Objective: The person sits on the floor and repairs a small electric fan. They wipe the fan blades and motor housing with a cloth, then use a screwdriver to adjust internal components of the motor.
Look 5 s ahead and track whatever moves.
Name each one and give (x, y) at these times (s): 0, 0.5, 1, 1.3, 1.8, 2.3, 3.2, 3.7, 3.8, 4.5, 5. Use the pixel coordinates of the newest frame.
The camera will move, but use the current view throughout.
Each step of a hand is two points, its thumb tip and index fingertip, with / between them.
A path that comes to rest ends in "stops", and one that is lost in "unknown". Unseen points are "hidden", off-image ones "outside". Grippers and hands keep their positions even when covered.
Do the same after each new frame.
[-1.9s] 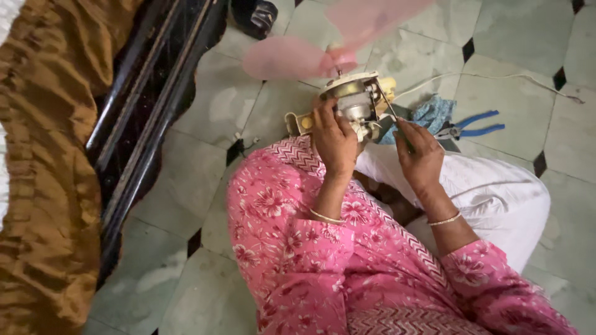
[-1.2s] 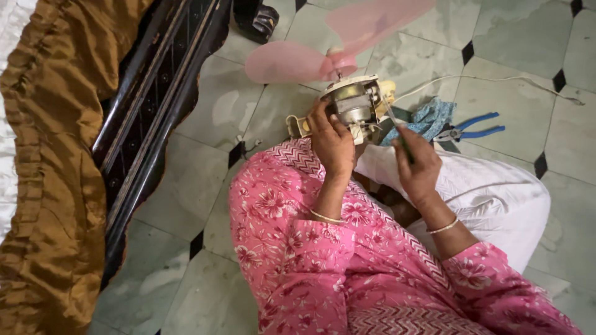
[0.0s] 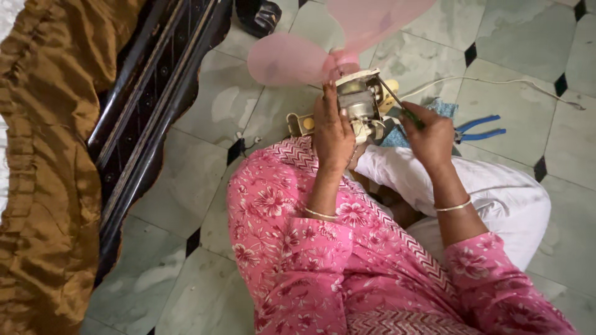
green-handled screwdriver: (400, 104) (397, 106) hidden hidden hidden hidden (405, 141) (396, 139) (395, 139) (391, 137) (393, 122)
left hand: (342, 110)/(328, 80) (346, 105)/(328, 82) (340, 78)/(336, 73) (339, 74)/(337, 73) (340, 72)/(337, 76) (343, 72)/(336, 73) (341, 72)/(337, 72) (344, 72)/(337, 71) (345, 71)/(337, 70) (370, 100)/(347, 83) (372, 100)/(344, 91)
right hand: (402, 116)/(405, 101) (397, 115)/(403, 104) (390, 99)/(390, 92) (321, 83)/(326, 83) (318, 81)/(321, 77) (321, 86)/(325, 79) (417, 144)/(408, 142) (411, 150)/(400, 144) (411, 152)/(400, 144) (406, 146)/(386, 145) (409, 140)/(411, 129)

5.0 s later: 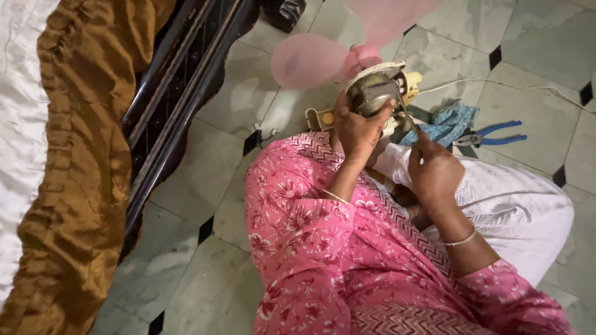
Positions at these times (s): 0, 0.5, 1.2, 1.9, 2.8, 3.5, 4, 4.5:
green-handled screwdriver: (412, 127) (414, 137) (419, 119) (417, 116) (444, 133) (405, 144) (400, 143) (400, 149)
left hand: (393, 103)/(364, 94) (398, 101)/(374, 87) (398, 99)/(377, 87) (395, 94)/(377, 84) (356, 109)/(385, 114) (363, 104)/(377, 104) (360, 104)/(378, 104) (360, 101)/(389, 96)
right hand: (426, 145)/(429, 135) (429, 145)/(411, 143) (427, 139)/(428, 128) (418, 136)/(425, 127) (446, 146)/(436, 135) (401, 149)/(406, 132) (399, 149)/(403, 132) (406, 135)/(382, 137)

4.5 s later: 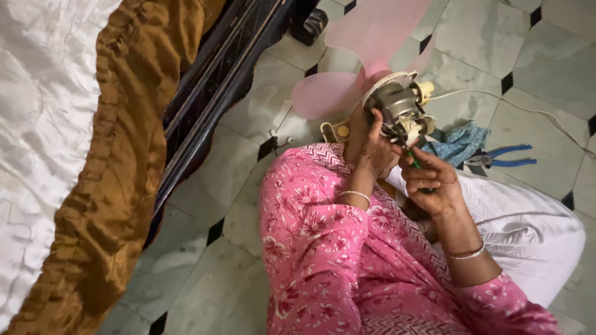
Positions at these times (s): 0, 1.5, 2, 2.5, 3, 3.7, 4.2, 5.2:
green-handled screwdriver: (413, 158) (483, 139) (499, 132) (464, 137) (363, 138) (358, 146) (355, 145) (353, 144)
left hand: (374, 112)/(401, 110) (376, 119)/(396, 113) (366, 122)/(375, 122) (373, 123)/(375, 121) (365, 151)/(367, 150) (355, 150)/(352, 141) (351, 149)/(349, 140) (348, 146)/(347, 138)
right hand: (420, 146)/(396, 146) (470, 147)/(485, 135) (511, 152)/(515, 136) (482, 145)/(479, 141) (393, 167)/(391, 158) (416, 145)/(424, 137) stops

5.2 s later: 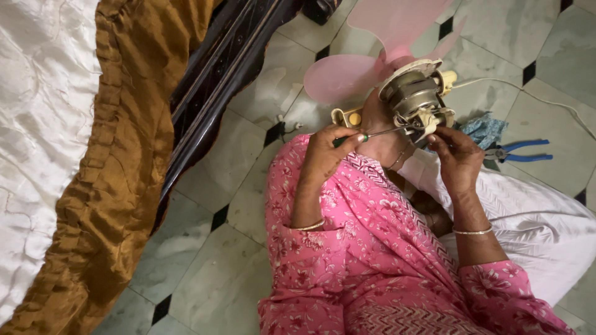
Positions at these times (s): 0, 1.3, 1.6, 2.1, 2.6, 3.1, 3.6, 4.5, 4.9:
left hand: (360, 139)/(359, 131) (360, 144)/(353, 138) (358, 139)/(353, 145) (355, 144)/(351, 132) (358, 129)/(355, 138) (354, 146)/(349, 138) (350, 120)/(351, 129) (351, 137)/(346, 125) (352, 130)/(348, 125)
right hand: (431, 138)/(435, 129) (412, 140)/(432, 136) (412, 140)/(432, 136) (414, 141)/(434, 135) (414, 139)/(434, 135) (413, 140)/(433, 136) (415, 141)/(431, 135) (397, 141)/(405, 146) (405, 156)/(405, 146)

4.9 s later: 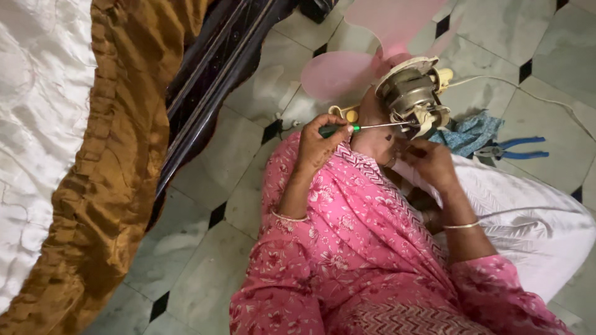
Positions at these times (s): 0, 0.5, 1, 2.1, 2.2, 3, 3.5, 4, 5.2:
left hand: (350, 129)/(346, 124) (349, 129)/(345, 132) (347, 142)/(339, 132) (346, 129)/(341, 136) (343, 128)/(339, 140) (347, 133)/(330, 121) (340, 130)/(332, 114) (338, 127)/(323, 120) (331, 121)/(329, 146)
right hand: (403, 155)/(404, 145) (395, 155)/(396, 145) (464, 124)/(463, 121) (458, 125)/(455, 124) (458, 124)/(455, 124) (461, 123)/(456, 124) stops

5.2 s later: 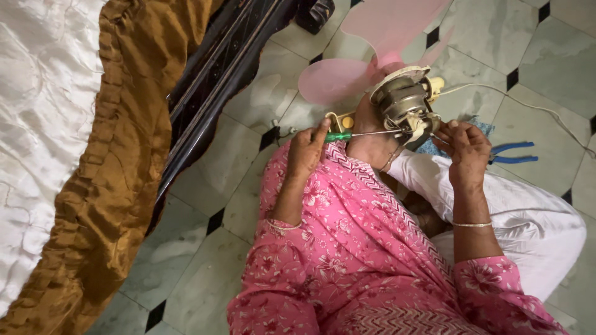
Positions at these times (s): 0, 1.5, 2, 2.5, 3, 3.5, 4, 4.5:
green-handled screwdriver: (350, 136) (499, 146) (498, 146) (478, 154) (408, 182) (412, 168) (448, 163) (458, 97)
left hand: (328, 123)/(325, 147) (402, 133)/(399, 124) (395, 131)/(394, 126) (387, 123)/(386, 118) (374, 114)/(375, 110) (374, 114)/(374, 110) (371, 113)/(371, 109) (376, 115)/(374, 112)
right hand: (457, 124)/(452, 127) (519, 120)/(508, 119) (495, 126)/(498, 114) (486, 119)/(483, 116) (399, 154)/(395, 145) (382, 158)/(388, 142) (428, 138)/(425, 134) (439, 76)/(439, 78)

